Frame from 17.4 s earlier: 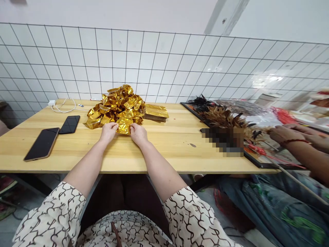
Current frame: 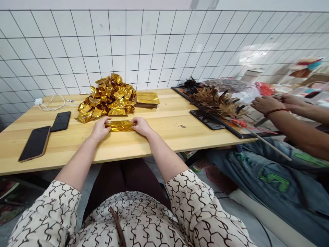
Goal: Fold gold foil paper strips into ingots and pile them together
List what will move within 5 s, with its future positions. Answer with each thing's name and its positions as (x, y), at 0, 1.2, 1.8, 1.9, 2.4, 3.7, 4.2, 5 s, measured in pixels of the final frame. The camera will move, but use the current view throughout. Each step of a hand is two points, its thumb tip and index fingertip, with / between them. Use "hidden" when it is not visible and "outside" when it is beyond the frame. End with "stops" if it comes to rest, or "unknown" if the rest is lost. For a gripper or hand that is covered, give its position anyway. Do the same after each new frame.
left hand: (109, 128)/(112, 120) (117, 127)/(112, 130) (117, 129)/(110, 130) (115, 129)/(109, 130) (111, 128)/(105, 130) (119, 127)/(118, 125) stops
right hand: (132, 128)/(128, 126) (121, 127)/(124, 130) (123, 128)/(127, 128) (125, 128)/(129, 128) (130, 128)/(132, 129) (120, 127)/(122, 128) stops

